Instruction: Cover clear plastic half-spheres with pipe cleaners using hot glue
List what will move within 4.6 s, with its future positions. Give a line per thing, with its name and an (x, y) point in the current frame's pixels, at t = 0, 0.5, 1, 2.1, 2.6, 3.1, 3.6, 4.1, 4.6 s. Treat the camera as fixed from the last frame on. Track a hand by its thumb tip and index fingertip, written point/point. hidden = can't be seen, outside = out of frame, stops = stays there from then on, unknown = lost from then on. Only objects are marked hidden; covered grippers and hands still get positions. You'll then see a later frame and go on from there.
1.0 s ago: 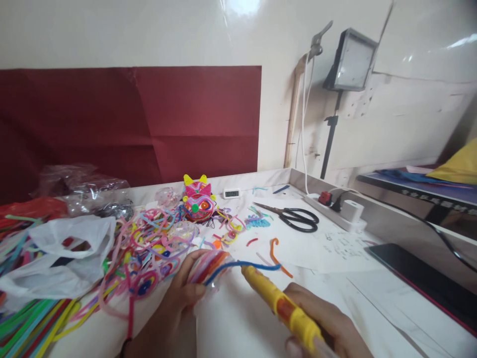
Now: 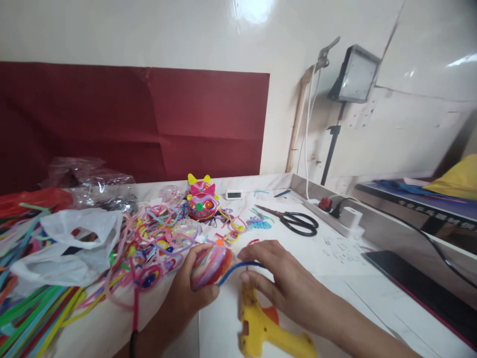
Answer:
clear half-sphere with pipe cleaner stripes: (212, 268) (214, 273) (216, 276) (223, 295) (225, 302) (225, 301) stops
blue pipe cleaner: (241, 265) (237, 271) (238, 276) (245, 308) (246, 318) (245, 316) (245, 311) stops
left hand: (213, 286)/(211, 249) (214, 294)/(214, 254) (216, 298)/(216, 256) (214, 330)/(228, 271) (217, 344)/(233, 278) (223, 341)/(234, 275) (223, 341)/(232, 275) (220, 339)/(231, 273) (221, 332)/(231, 275)
right hand: (243, 272)/(238, 265) (242, 264)/(245, 273) (242, 267)/(247, 275) (247, 302)/(256, 283) (253, 312)/(259, 290) (251, 303)/(258, 287) (249, 299)/(258, 289) (250, 299)/(259, 286) (251, 307)/(259, 288)

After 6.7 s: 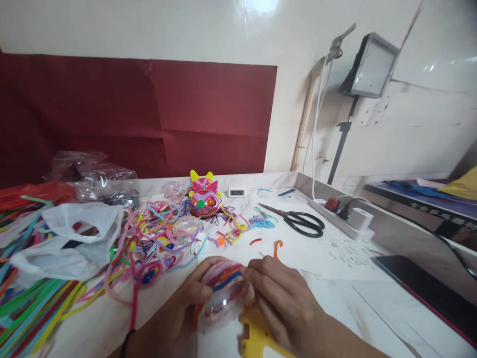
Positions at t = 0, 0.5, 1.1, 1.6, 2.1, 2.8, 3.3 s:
clear half-sphere with pipe cleaner stripes: (224, 294) (223, 301) (226, 306) (227, 314) (220, 319) (219, 317) (213, 291)
blue pipe cleaner: (233, 277) (234, 280) (236, 279) (235, 284) (226, 285) (227, 275) (217, 255)
left hand: (216, 295)/(233, 267) (220, 300)/(234, 270) (219, 299)/(236, 275) (215, 329)/(232, 265) (209, 335)/(230, 264) (213, 322)/(228, 266) (209, 289)/(217, 250)
right hand: (257, 290)/(238, 283) (253, 287)/(240, 278) (257, 283)/(245, 278) (254, 284)/(242, 281) (240, 278)/(230, 282) (230, 267)/(232, 266) (274, 310)/(263, 306)

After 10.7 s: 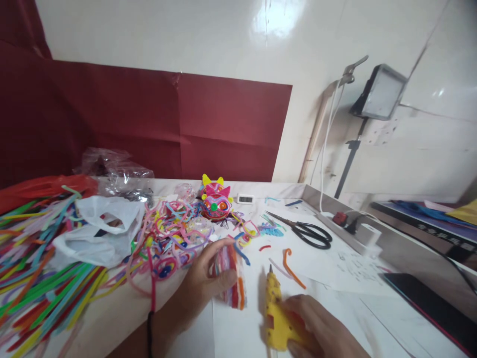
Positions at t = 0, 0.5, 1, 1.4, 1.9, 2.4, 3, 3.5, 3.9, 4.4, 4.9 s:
blue pipe cleaner: (238, 248) (246, 259) (248, 267) (247, 268) (246, 268) (245, 269) (244, 269) (242, 268) (240, 268) (241, 264) (247, 267)
left hand: (234, 269)/(232, 243) (243, 282)/(239, 250) (245, 287)/(242, 253) (245, 287)/(243, 254) (243, 287)/(241, 254) (241, 285)/(241, 254) (240, 283)/(242, 252) (233, 287)/(241, 252) (227, 286)/(240, 251) (226, 288)/(241, 252) (226, 297)/(244, 259)

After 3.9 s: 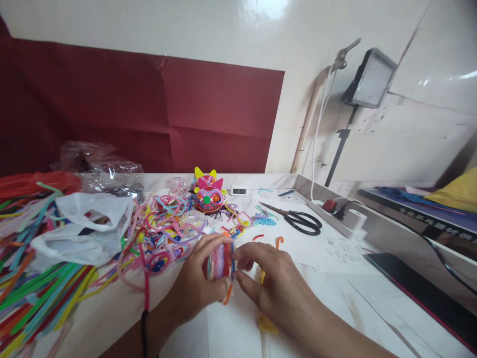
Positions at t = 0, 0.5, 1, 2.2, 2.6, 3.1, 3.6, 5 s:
clear half-sphere with pipe cleaner stripes: (218, 267) (220, 264) (222, 269) (227, 272) (227, 271) (227, 273) (229, 277) (234, 279)
blue pipe cleaner: (233, 259) (234, 255) (239, 257) (243, 260) (242, 261) (242, 260) (247, 262) (251, 263)
left hand: (220, 277)/(232, 243) (220, 279)/(233, 243) (219, 287)/(237, 249) (225, 290)/(241, 251) (225, 289)/(240, 251) (225, 293)/(240, 254) (225, 299)/(244, 260) (229, 301)/(249, 269)
right hand: (242, 273)/(233, 267) (244, 273)/(236, 262) (239, 267)/(240, 274) (239, 293)/(250, 294) (238, 298)/(255, 298) (242, 298)/(253, 293) (244, 279)/(250, 285) (248, 279)/(256, 283)

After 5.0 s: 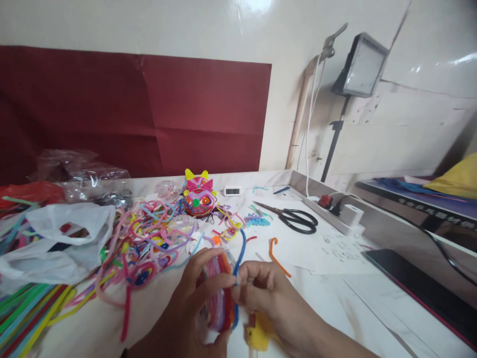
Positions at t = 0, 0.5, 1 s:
right hand: (230, 294)/(240, 296) (231, 298)/(236, 299) (240, 301)/(242, 302)

